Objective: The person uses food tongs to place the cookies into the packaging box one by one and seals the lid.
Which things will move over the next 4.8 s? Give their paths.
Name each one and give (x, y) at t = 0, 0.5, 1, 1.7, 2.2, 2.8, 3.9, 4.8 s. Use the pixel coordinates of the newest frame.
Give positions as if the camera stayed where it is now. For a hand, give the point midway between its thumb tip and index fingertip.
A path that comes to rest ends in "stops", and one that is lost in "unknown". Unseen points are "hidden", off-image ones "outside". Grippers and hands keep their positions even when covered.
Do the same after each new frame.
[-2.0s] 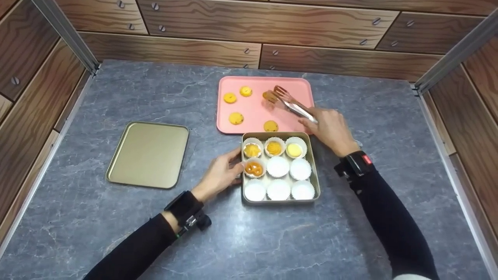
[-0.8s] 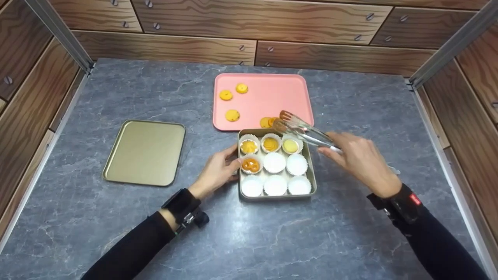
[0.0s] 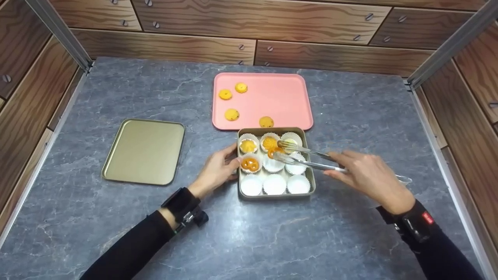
metal food tongs: (323, 161) (324, 164) (324, 165) (327, 133) (315, 119) (311, 119) (310, 116) (313, 121)
round chocolate chip cookie: (266, 122) (266, 122) (266, 122) (266, 122) (266, 122) (266, 122) (276, 112) (278, 112)
right hand: (330, 168) (327, 170) (325, 171) (331, 140) (312, 126) (308, 128) (313, 123) (315, 127)

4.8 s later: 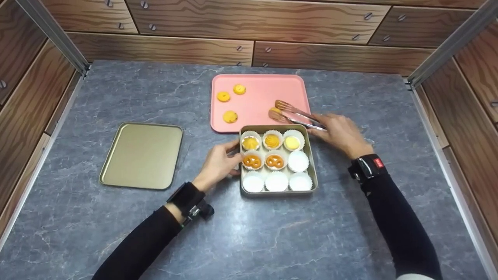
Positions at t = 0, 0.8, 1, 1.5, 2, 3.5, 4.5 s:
metal food tongs: (313, 122) (314, 117) (319, 119) (329, 136) (342, 153) (351, 168) (344, 163)
round chocolate chip cookie: (276, 114) (284, 106) (287, 107) (293, 121) (294, 136) (300, 159) (296, 163)
right hand: (314, 129) (320, 126) (324, 128) (334, 142) (343, 158) (348, 175) (347, 166)

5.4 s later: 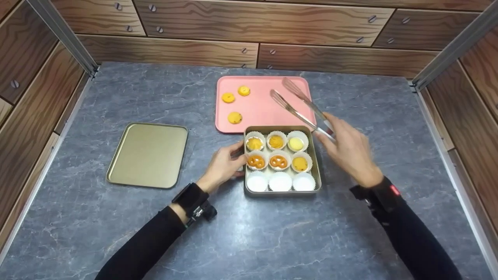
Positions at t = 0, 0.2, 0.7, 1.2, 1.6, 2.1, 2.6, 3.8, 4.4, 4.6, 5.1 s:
metal food tongs: (315, 121) (307, 114) (289, 106) (282, 100) (278, 97) (275, 98) (275, 98) (301, 115) (307, 147) (311, 156) (314, 171)
yellow swirl cookie: (244, 91) (244, 91) (244, 91) (244, 91) (244, 91) (244, 91) (245, 89) (267, 97) (266, 128) (268, 137) (264, 158)
right hand: (324, 128) (315, 124) (298, 117) (292, 114) (287, 110) (282, 110) (281, 111) (311, 130) (319, 156) (322, 164) (323, 178)

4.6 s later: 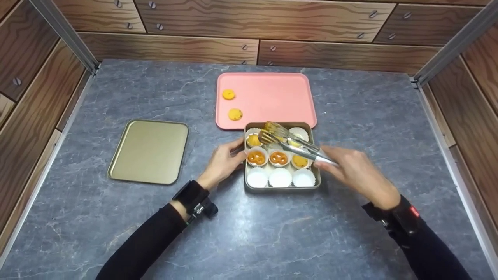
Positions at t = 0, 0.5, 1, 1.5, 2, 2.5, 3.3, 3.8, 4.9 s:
metal food tongs: (311, 152) (314, 167) (313, 177) (312, 179) (311, 179) (311, 171) (289, 122) (279, 114) (272, 113)
yellow swirl cookie: (268, 134) (264, 154) (259, 170) (256, 175) stops
right hand: (322, 160) (323, 174) (320, 182) (318, 184) (317, 184) (320, 175) (295, 131) (287, 127) (279, 125)

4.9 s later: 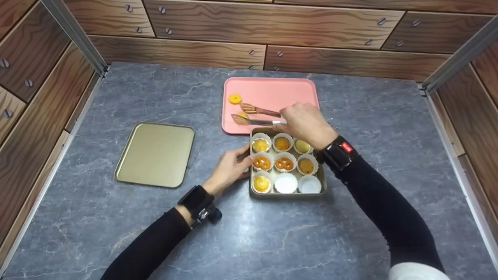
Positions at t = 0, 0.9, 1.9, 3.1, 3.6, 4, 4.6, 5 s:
metal food tongs: (279, 119) (284, 119) (307, 142) (342, 170) (344, 179) (345, 179) (342, 180) (341, 179)
round chocolate chip cookie: (242, 117) (244, 114) (265, 131) (287, 163) (285, 178) (287, 180) (286, 183) (285, 184)
right hand: (285, 131) (291, 132) (317, 151) (352, 175) (353, 184) (354, 185) (349, 186) (347, 185)

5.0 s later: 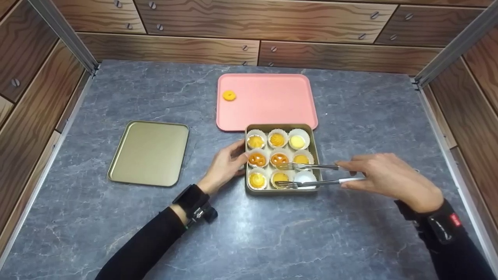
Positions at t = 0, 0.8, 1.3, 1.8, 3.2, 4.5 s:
metal food tongs: (336, 174) (309, 128) (292, 108) (271, 106) (259, 105) (307, 125)
orange ring cookie: (230, 96) (230, 96) (230, 96) (230, 96) (231, 94) (266, 105)
right hand: (343, 179) (320, 138) (303, 118) (284, 117) (272, 116) (318, 134)

